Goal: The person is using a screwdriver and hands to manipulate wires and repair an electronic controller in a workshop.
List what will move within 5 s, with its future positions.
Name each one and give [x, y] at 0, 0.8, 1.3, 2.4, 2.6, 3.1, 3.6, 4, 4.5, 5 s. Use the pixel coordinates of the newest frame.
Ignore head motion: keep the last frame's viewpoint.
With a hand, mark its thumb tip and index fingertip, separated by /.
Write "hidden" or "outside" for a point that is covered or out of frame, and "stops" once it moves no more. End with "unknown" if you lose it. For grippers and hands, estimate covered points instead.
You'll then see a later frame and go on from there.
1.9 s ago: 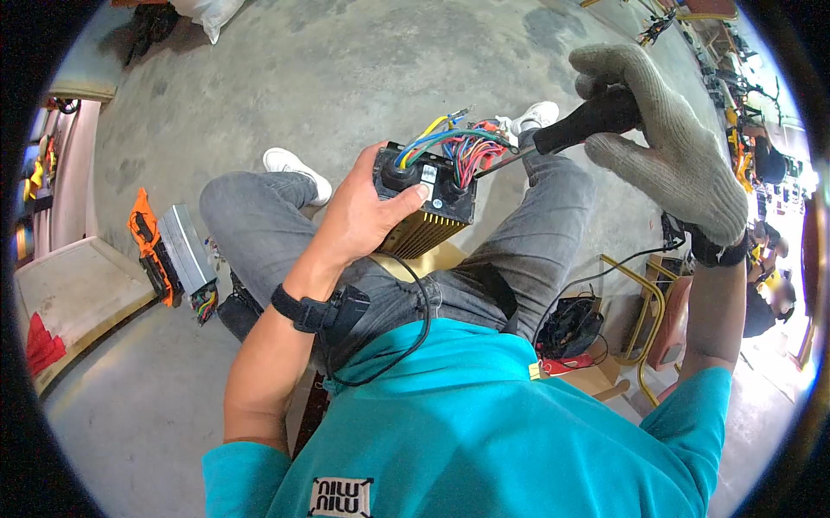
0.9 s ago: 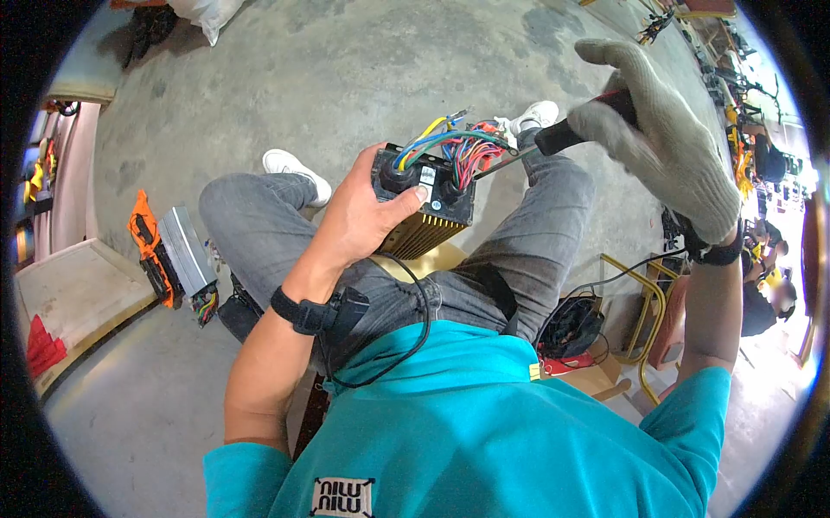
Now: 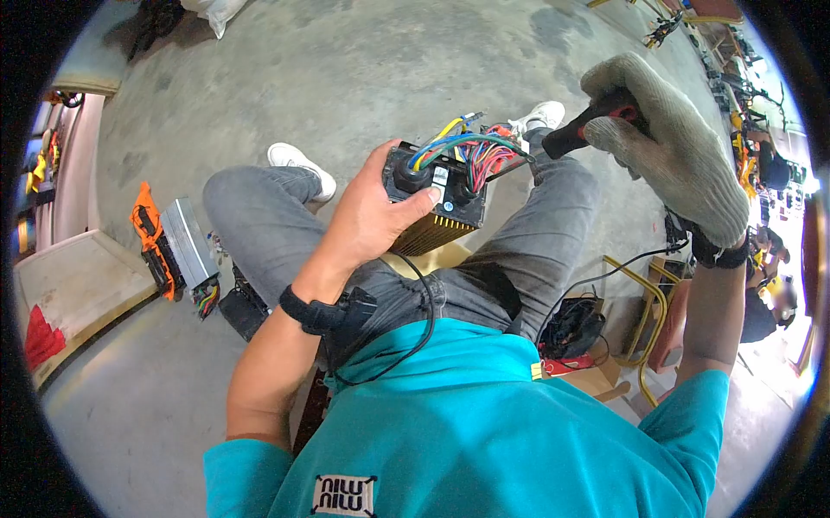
gold finned controller with colored wires: [434, 203] [415, 192] [414, 188] [432, 172] [431, 169] [435, 168] [428, 208] [418, 241] [433, 220] [431, 222]
black and red screwdriver: [573, 135] [593, 110] [537, 122] [474, 142] [472, 144] [485, 131] [537, 89] [556, 102] [542, 112] [588, 106]
small metal screw: hidden hidden hidden hidden hidden hidden [482, 70] [475, 83] [448, 106] [439, 99]
left hand: [435, 190]/[404, 147] [411, 171]/[385, 137] [403, 161]/[394, 137] [431, 164]/[395, 144] [431, 161]/[395, 143] [434, 162]/[400, 144] [427, 208]/[395, 164] [405, 285]/[378, 211] [426, 254]/[412, 174] [419, 230]/[394, 154]
right hand: [594, 124]/[586, 78] [611, 110]/[609, 68] [557, 110]/[557, 111] [474, 138]/[477, 139] [472, 140]/[475, 140] [490, 125]/[493, 126] [547, 95]/[544, 91] [575, 103]/[569, 92] [563, 102]/[554, 96] [638, 101]/[614, 80]

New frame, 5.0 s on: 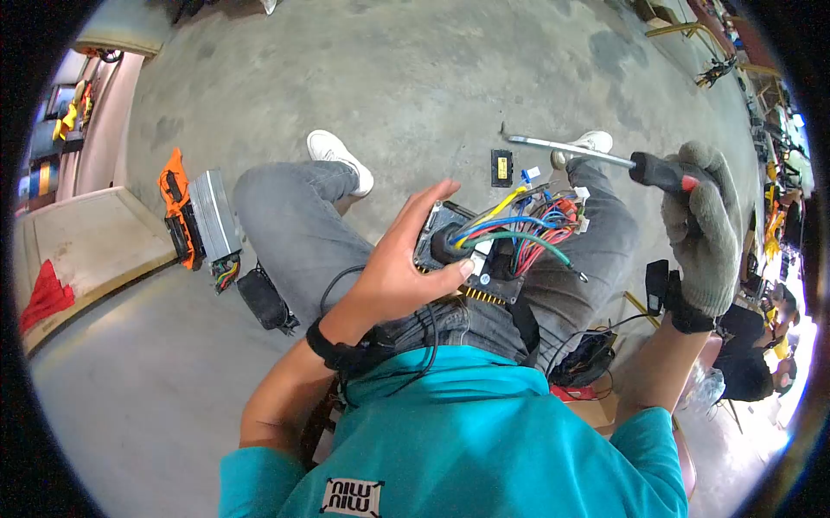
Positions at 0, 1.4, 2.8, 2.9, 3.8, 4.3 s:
gold finned controller with colored wires: [475, 256] [468, 270] [472, 266] [472, 267] [472, 265] [469, 272]
black and red screwdriver: [652, 170] [596, 186] [590, 191] [590, 191] [591, 195] [625, 146]
small metal screw: [503, 129] [453, 193] [449, 190] [447, 192] [450, 197] hidden
left hand: [461, 263]/[447, 179] [456, 272]/[449, 178] [466, 272]/[441, 168] [464, 272]/[441, 169] [465, 277]/[444, 178] [463, 282]/[439, 173]
right hand: [702, 180]/[681, 145] [638, 183]/[626, 152] [627, 196]/[623, 159] [627, 195]/[622, 159] [627, 199]/[625, 162] [658, 155]/[651, 138]

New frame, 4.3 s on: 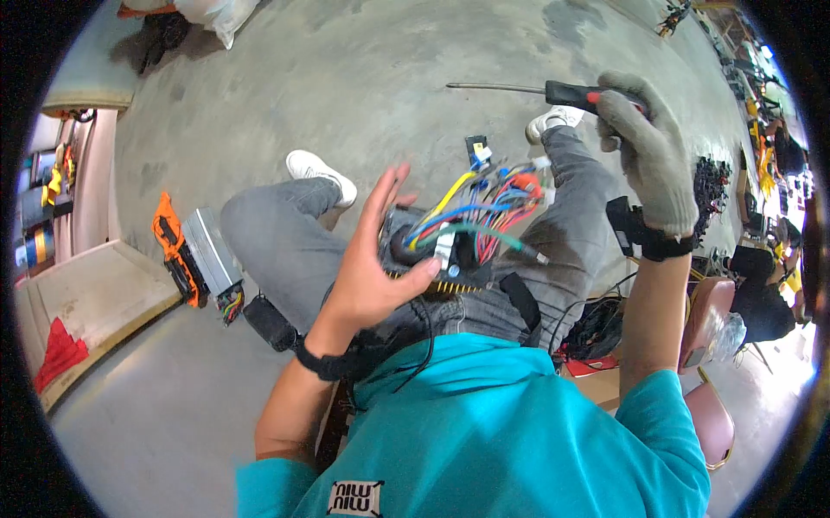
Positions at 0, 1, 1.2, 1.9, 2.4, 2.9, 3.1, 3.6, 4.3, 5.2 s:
gold finned controller with colored wires: [438, 251] [440, 178] [440, 171] [447, 173] [457, 195] [440, 249] [431, 262] [422, 270] stops
black and red screwdriver: [571, 95] [479, 148] [480, 148] [483, 150] [491, 126] [533, 132] [526, 147] [515, 153] [534, 146] [527, 145]
small metal screw: hidden hidden hidden hidden hidden [427, 157] [412, 185] [395, 191] [395, 189] [393, 199]
left hand: [435, 263]/[391, 162] [434, 224]/[406, 129] [435, 218]/[408, 124] [444, 216]/[418, 130] [449, 225]/[422, 137] [435, 274]/[419, 183] [426, 286]/[413, 189] [419, 293]/[401, 187] [422, 290]/[403, 187] [426, 291]/[409, 194]
right hand: [605, 94]/[597, 81] [473, 141]/[481, 143] [474, 141]/[482, 144] [479, 138]/[485, 141] [492, 118]/[495, 122] [563, 113]/[547, 110] [560, 122]/[539, 120] [549, 128]/[533, 128] [571, 129]/[561, 114] [565, 161]/[560, 102]

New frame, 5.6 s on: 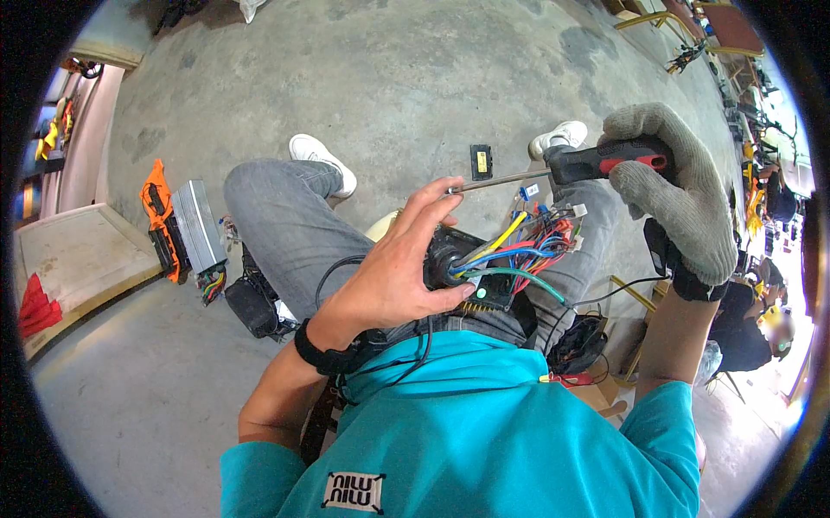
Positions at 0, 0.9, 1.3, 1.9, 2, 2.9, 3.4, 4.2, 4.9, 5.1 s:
gold finned controller with colored wires: [469, 269] [468, 215] [472, 216] hidden hidden [479, 215] [483, 216] stops
black and red screwdriver: [581, 164] [686, 232] [621, 236] [612, 230] [611, 229] [583, 232] [580, 237] [583, 245] [595, 241] [584, 255]
small metal screw: [451, 190] [508, 221] [485, 242] [486, 241] [486, 241] [468, 244] [467, 250] [470, 254] stops
left hand: [463, 288]/[463, 190] [467, 214]/[449, 155] [469, 219]/[454, 162] unknown
right hand: [617, 166]/[614, 119] [727, 269]/[739, 191] [653, 272]/[672, 202] [640, 270]/[656, 198] [640, 267]/[656, 197] [624, 273]/[626, 166] [612, 292]/[628, 193] [624, 307]/[623, 245] [628, 272]/[649, 194] [629, 316]/[635, 228]

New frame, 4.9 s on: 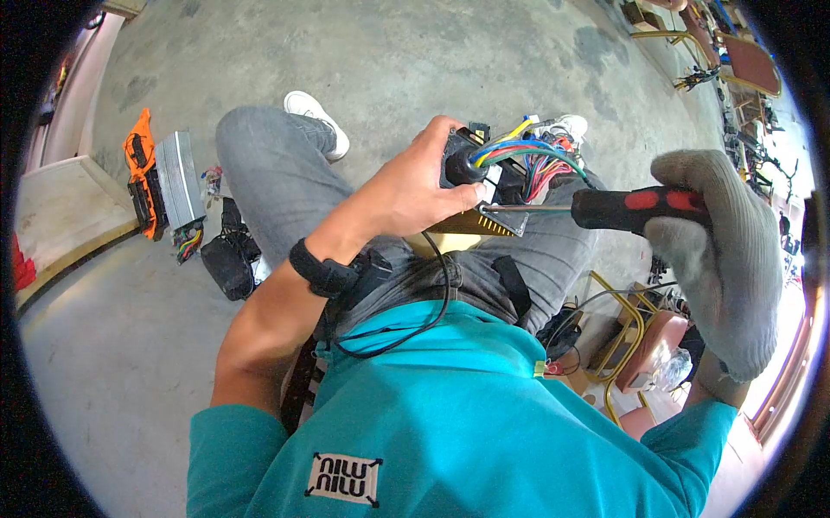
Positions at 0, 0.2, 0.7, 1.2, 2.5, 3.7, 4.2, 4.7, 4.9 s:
gold finned controller with colored wires: [485, 184] [487, 184] [486, 185] [483, 186] [489, 188] [489, 194] [496, 209] [491, 193] [491, 190]
black and red screwdriver: [610, 208] [602, 217] [597, 224] [598, 222] [607, 231] [605, 217] [636, 281] [634, 233] [633, 234]
small metal screw: [484, 207] [486, 208] [484, 210] [481, 212] [494, 216] [498, 213] [546, 278] [540, 235] [543, 235]
left hand: [476, 188]/[466, 135] [478, 187]/[469, 134] [479, 189]/[466, 134] [476, 188]/[467, 134] [480, 192]/[471, 136] [477, 192]/[472, 139] [486, 201]/[478, 147] stops
right hand: [641, 242]/[664, 172] [643, 284]/[655, 196] [634, 303]/[650, 214] [631, 301]/[647, 227] [648, 252]/[655, 189] [635, 275]/[650, 188] [649, 289]/[672, 232] [649, 255]/[668, 201] [646, 262]/[665, 202]

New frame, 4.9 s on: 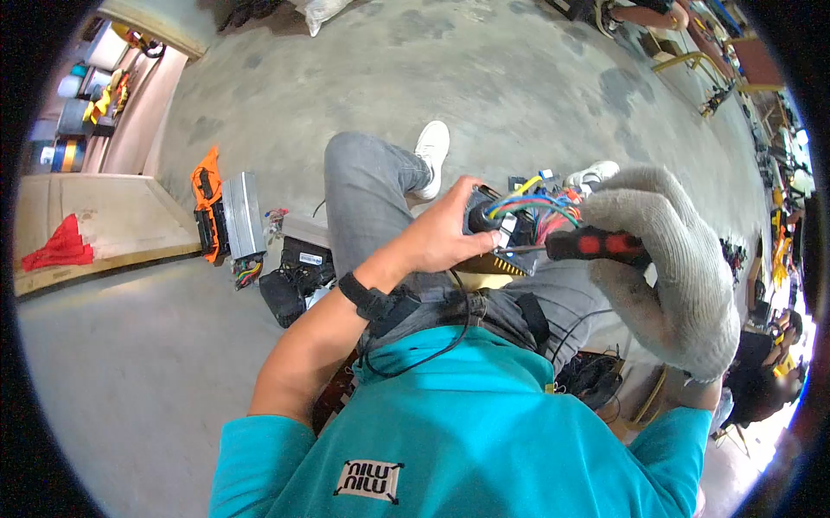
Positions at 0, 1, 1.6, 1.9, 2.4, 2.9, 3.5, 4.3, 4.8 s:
gold finned controller with colored wires: [501, 233] [487, 223] [486, 213] [487, 215] [484, 208] [493, 209] [499, 209] [473, 210] [491, 208]
black and red screwdriver: [578, 245] [675, 188] [586, 206] [555, 211] [539, 209] [554, 207] [550, 209] [543, 210] [540, 207]
left hand: [494, 238]/[488, 192] [486, 205]/[480, 175] [488, 184]/[484, 164] [486, 182]/[479, 161] [483, 198]/[477, 157] [465, 233]/[458, 201] [484, 198]/[487, 213] [449, 189]/[475, 197] [473, 196]/[499, 205]
right hand: [598, 269]/[605, 212] [717, 201]/[717, 161] [574, 228]/[567, 209] [527, 232]/[528, 209] [507, 229]/[511, 203] [531, 206]/[523, 197] [544, 193]/[531, 196] [525, 207]/[517, 213] [515, 208]/[515, 211]

